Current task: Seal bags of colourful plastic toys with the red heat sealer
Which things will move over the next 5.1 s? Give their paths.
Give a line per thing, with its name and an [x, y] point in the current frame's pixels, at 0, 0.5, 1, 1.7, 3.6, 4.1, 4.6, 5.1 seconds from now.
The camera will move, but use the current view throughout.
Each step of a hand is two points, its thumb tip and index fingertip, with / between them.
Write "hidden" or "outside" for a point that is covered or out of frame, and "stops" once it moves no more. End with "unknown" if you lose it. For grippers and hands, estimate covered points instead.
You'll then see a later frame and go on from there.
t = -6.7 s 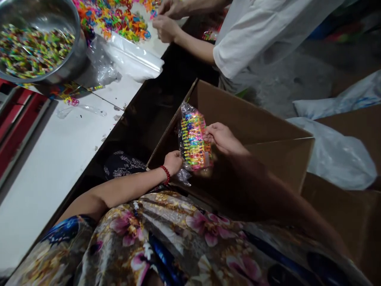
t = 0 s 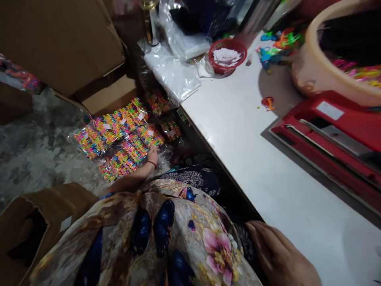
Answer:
clear bag of colourful toys: [151, 137] [170, 185] hidden [325, 260] [294, 205] [321, 219] [305, 208] [305, 210]
left hand: [157, 143]/[161, 147] [156, 169]/[149, 165] unknown
right hand: [248, 231]/[241, 221] [212, 215]/[217, 178] unknown

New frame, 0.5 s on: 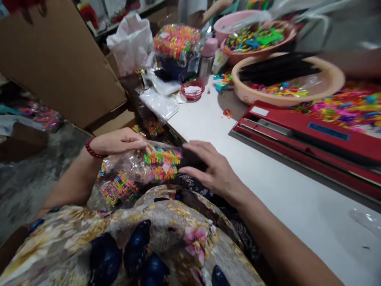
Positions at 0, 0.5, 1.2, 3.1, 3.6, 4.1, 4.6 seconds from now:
clear bag of colourful toys: [158, 163] [262, 225] [272, 202] [272, 188] [284, 189] [276, 187] [277, 188]
left hand: [147, 147]/[144, 154] [294, 171]/[300, 165] [287, 135]/[266, 131] unknown
right hand: [182, 169]/[181, 146] [311, 191]/[267, 154] outside [367, 182]/[355, 186] [345, 155]/[346, 159] [333, 160]/[332, 162] [331, 161]/[330, 162]

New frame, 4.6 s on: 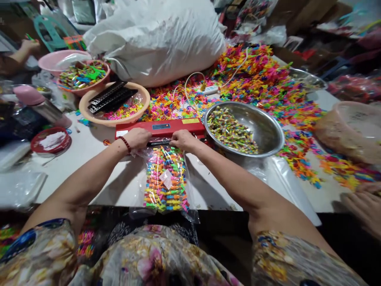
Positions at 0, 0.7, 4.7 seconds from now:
clear bag of colourful toys: [166, 179] [166, 179] [214, 202]
right hand: [170, 143]/[171, 143] [171, 143]/[173, 144] outside

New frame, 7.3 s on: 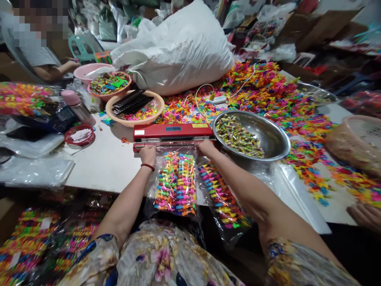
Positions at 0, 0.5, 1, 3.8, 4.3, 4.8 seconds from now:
clear bag of colourful toys: [176, 182] [176, 180] [175, 174] hidden [97, 169] [97, 169]

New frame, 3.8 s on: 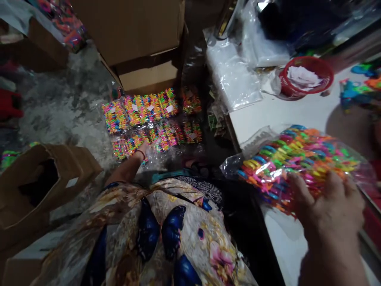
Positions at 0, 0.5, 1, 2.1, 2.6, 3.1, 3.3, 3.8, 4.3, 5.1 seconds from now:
clear bag of colourful toys: [150, 107] [150, 107] hidden outside outside outside outside outside outside outside

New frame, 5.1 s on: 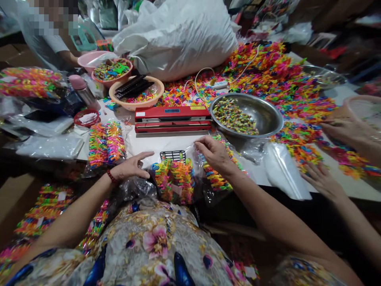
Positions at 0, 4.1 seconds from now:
clear bag of colourful toys: [174, 180] [180, 150]
left hand: [152, 175]/[155, 154] [157, 126]/[157, 128]

